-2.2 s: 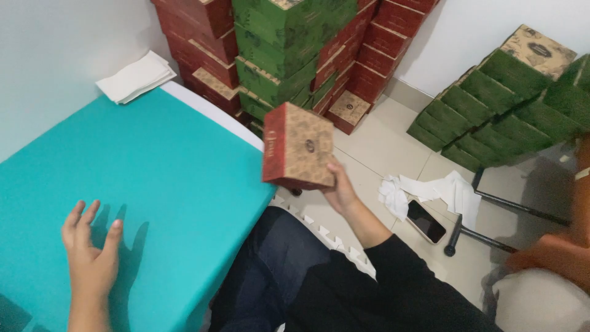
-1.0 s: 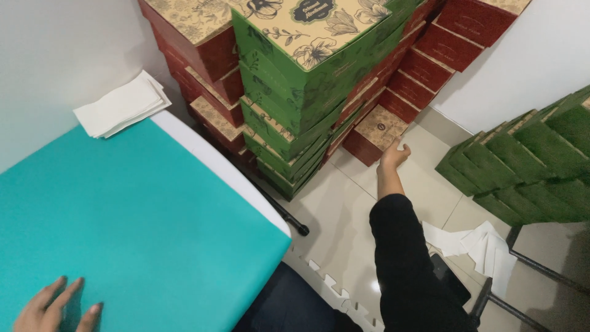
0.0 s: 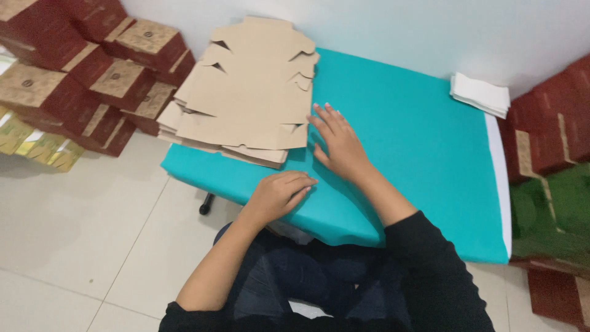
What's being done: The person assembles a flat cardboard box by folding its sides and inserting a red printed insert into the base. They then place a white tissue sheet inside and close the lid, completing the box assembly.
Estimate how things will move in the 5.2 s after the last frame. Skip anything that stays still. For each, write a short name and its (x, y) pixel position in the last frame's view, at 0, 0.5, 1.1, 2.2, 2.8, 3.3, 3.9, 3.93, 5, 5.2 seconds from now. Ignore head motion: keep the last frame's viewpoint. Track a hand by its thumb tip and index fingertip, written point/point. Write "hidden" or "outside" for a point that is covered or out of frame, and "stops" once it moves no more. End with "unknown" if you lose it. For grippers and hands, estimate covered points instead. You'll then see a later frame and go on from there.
flat die-cut cardboard box blank, red printed outside: (251, 88) (248, 95) (252, 91) (377, 133) (380, 128) (374, 121) (376, 123) (377, 122) (379, 123) (384, 139)
left hand: (309, 189)/(313, 183) (231, 151)/(229, 146) (240, 160)/(230, 158) (355, 197)/(359, 170) (350, 174)/(353, 168) (335, 150)/(330, 126) (351, 168)/(347, 142) (350, 166)/(343, 138) (350, 169)/(352, 147) (353, 155)/(354, 144)
right hand: (317, 146)/(307, 117) (289, 150)/(284, 148) (298, 130)/(283, 121) (416, 200)/(402, 188) (406, 184)/(405, 180) (401, 159)/(407, 144) (383, 177)/(384, 157) (384, 177)/(388, 154) (388, 168)/(389, 160) (411, 160)/(413, 155)

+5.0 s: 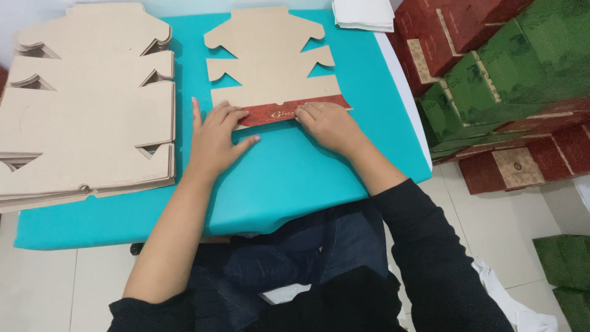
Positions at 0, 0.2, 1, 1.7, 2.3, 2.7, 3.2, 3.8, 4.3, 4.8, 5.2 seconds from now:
flat die-cut cardboard box blank, red printed outside: (272, 74) (279, 91) (275, 103) (276, 105) (276, 107) (279, 108) (283, 80) (276, 84) (265, 74) stops
left hand: (258, 139)/(249, 114) (247, 125)/(239, 113) (265, 137)/(263, 116) (264, 139)/(258, 114) (267, 143)/(255, 112) (239, 116)/(183, 74) (240, 120)/(244, 117) (239, 117)/(226, 108) (258, 120)/(255, 97) (253, 119)/(258, 103) (235, 121)/(230, 86)
right hand: (299, 121)/(298, 112) (311, 107)/(311, 100) (279, 95)/(282, 89) (275, 162)/(268, 137) (320, 108)/(318, 78) (329, 93)/(329, 83) (343, 46)/(362, 25) (288, 98)/(292, 79) (279, 98)/(284, 70) (272, 144)/(269, 114) (298, 133)/(300, 109)

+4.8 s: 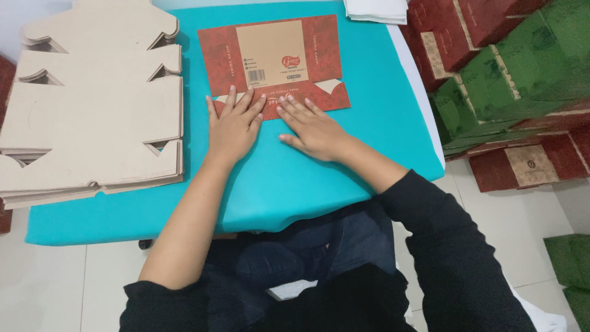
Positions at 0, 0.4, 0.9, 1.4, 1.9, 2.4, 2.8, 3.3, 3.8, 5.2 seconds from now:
flat die-cut cardboard box blank, red printed outside: (273, 67) (274, 67) (273, 67) (293, 70) (330, 15) (302, 92) (294, 96) (298, 90) (294, 87) (299, 89)
left hand: (261, 115)/(266, 98) (242, 116)/(238, 81) (248, 114)/(204, 78) (251, 113)/(201, 77) (229, 100)/(186, 72) (221, 98)/(196, 72) (244, 126)/(235, 103) (213, 125)/(226, 106) (217, 115)/(215, 99) (240, 123)/(240, 121)
right hand: (280, 140)/(277, 110) (307, 129)/(309, 104) (306, 35)/(306, 6) (332, 22)/outside (388, 15)/outside (282, 153)/(261, 138) (285, 134)/(280, 121) (289, 127)/(287, 105) (241, 124)/(246, 123) (300, 147)/(293, 106)

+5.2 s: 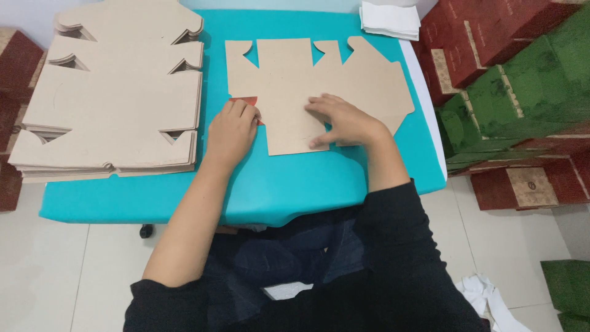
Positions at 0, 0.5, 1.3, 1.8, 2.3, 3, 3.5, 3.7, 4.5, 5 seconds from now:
flat die-cut cardboard box blank, red printed outside: (313, 92) (315, 86) (315, 88) (314, 86) (314, 85) (303, 87) stops
left hand: (253, 120)/(254, 118) (267, 116)/(254, 120) (267, 119)/(270, 114) (275, 122)/(280, 113) (316, 128)/(313, 115) (311, 130)/(307, 119) (317, 137)/(313, 125) (320, 137)/(314, 124) (321, 137)/(313, 125) (330, 143)/(314, 122)
right hand: (310, 147)/(306, 108) (322, 122)/(318, 118) (293, 131)/(278, 122) (332, 125)/(318, 121) (375, 137)/(359, 113) (343, 115)/(350, 115) (330, 129)/(323, 124) (328, 125)/(324, 124) (391, 124)/(372, 108) (380, 118)/(378, 113)

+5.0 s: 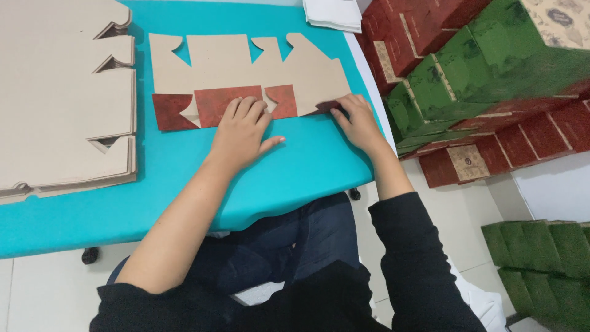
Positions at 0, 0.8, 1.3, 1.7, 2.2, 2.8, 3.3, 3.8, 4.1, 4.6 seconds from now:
flat die-cut cardboard box blank, red printed outside: (247, 81) (252, 84) (263, 73) (272, 88) (255, 95) (254, 88) (256, 92) (256, 90) (257, 90) (290, 112)
left hand: (284, 139)/(266, 119) (320, 151)/(299, 114) (317, 142)/(304, 111) (285, 158)/(266, 138) (232, 155)/(230, 146) (235, 167)/(230, 150) (228, 168)/(229, 149) (281, 188)/(264, 155) (273, 228)/(266, 180) (250, 204)/(223, 163)
right hand: (332, 111)/(330, 106) (327, 127)/(314, 111) (345, 138)/(334, 128) (313, 164)/(305, 145) (268, 177)/(262, 162) (270, 165)/(261, 157) (253, 188)/(245, 171) (280, 185)/(273, 167) (290, 160)/(285, 136) (283, 200)/(282, 176)

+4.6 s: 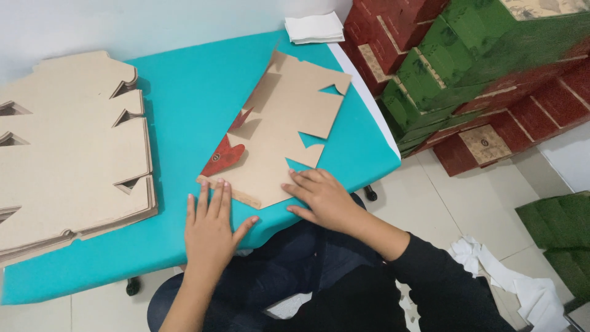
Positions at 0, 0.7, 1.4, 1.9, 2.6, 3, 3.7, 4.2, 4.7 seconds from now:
flat die-cut cardboard box blank, red printed outside: (281, 127) (275, 127) (272, 131) (269, 133) (268, 129) (266, 132) (269, 129) stops
left hand: (259, 218)/(228, 184) (212, 191)/(195, 157) (194, 177)/(192, 163) (201, 186)/(198, 173) (230, 176)/(213, 161) (240, 175)/(233, 156) (243, 178)/(243, 152) (243, 178)/(250, 159) (257, 174)/(254, 156)
right hand: (289, 209)/(284, 187) (233, 189)/(224, 178) (218, 161)/(213, 133) (215, 181)/(209, 178) (254, 160)/(242, 153) (276, 183)/(265, 163) (263, 146)/(267, 144) (263, 160)/(256, 156) (286, 155)/(276, 152)

